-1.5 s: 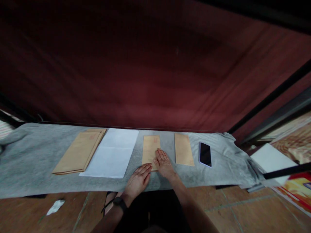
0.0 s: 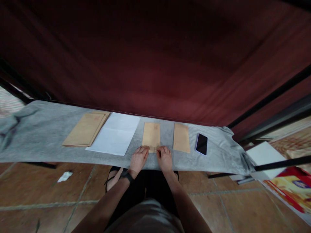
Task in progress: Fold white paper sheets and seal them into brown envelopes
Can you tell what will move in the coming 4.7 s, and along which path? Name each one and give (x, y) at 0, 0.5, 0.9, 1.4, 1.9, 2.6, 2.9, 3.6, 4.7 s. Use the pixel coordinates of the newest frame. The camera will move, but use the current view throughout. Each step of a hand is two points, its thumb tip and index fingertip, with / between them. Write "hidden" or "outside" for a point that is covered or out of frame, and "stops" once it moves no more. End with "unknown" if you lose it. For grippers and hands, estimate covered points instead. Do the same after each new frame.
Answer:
left hand: (148, 152)/(150, 150) (150, 158)/(152, 151) (152, 161)/(154, 152) (152, 162)/(153, 152) (150, 165)/(147, 152) (148, 162)/(148, 152) (151, 155)/(155, 148) (160, 135)/(161, 128) (151, 161)/(152, 150)
right hand: (159, 151)/(157, 151) (159, 151)/(157, 151) (155, 155)/(153, 150) (153, 161)/(154, 152) (155, 160)/(155, 152) (151, 162)/(151, 153) stops

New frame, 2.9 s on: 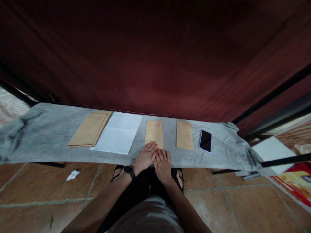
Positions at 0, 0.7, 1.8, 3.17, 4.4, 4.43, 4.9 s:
small brown envelope: (154, 134) (155, 135) (154, 135) (154, 135) (159, 139) stops
left hand: (154, 153)/(158, 146) (162, 132)/(163, 126) (155, 159)/(155, 148) (149, 146)/(149, 143) (155, 151)/(151, 150) (155, 151)/(151, 149) (152, 147)/(153, 144)
right hand: (155, 159)/(154, 151) (154, 158)/(154, 150) (155, 160)/(154, 151) (160, 158)/(160, 150) (168, 159)/(165, 156) (168, 159)/(164, 155) (159, 161)/(159, 152)

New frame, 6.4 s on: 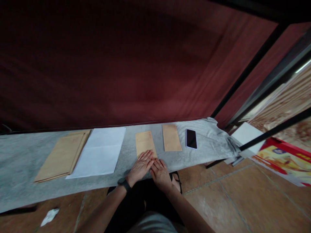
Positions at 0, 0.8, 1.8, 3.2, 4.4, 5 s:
left hand: (152, 162)/(154, 154) (142, 168)/(148, 163) (151, 172)/(154, 162) (154, 152)/(154, 144) (149, 172)/(150, 161) (144, 177)/(146, 164)
right hand: (151, 171)/(149, 163) (156, 170)/(153, 161) (149, 144)/(151, 137) (153, 172)/(151, 162) (153, 172)/(150, 162) (150, 173)/(148, 162)

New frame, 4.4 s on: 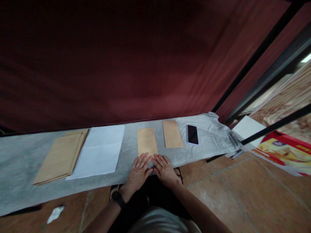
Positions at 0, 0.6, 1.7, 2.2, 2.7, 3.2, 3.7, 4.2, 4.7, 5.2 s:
left hand: (151, 170)/(152, 158) (146, 174)/(147, 162) (156, 155)/(156, 146) (154, 168)/(155, 156) (153, 170)/(154, 160) (154, 169)/(156, 159) (154, 171)/(154, 160) (150, 174)/(150, 160) (153, 174)/(150, 160) (150, 174)/(152, 161)
right hand: (155, 169)/(151, 159) (152, 170)/(150, 160) (156, 168)/(153, 160) (157, 168)/(152, 160) (150, 157)/(149, 151) (149, 142)/(150, 136) (151, 159)/(150, 151) (154, 169)/(154, 157) stops

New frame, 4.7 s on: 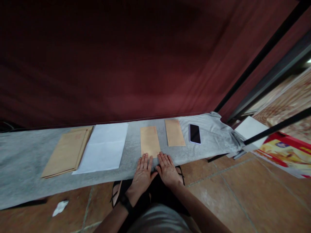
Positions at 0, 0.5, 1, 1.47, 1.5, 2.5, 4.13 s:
left hand: (155, 171)/(153, 157) (153, 171)/(154, 158) (150, 173)/(152, 159) (151, 174)/(152, 160) (152, 174)/(152, 160) (156, 146)/(155, 138) (156, 164)/(159, 155)

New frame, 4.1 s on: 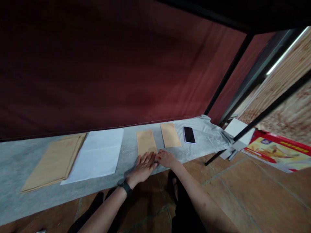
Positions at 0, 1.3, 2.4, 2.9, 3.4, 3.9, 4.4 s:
left hand: (154, 165)/(156, 157) (144, 160)/(151, 154) (156, 171)/(154, 156) (160, 174)/(157, 158) (160, 174)/(159, 158) (160, 172)/(159, 157) (148, 161)/(146, 150)

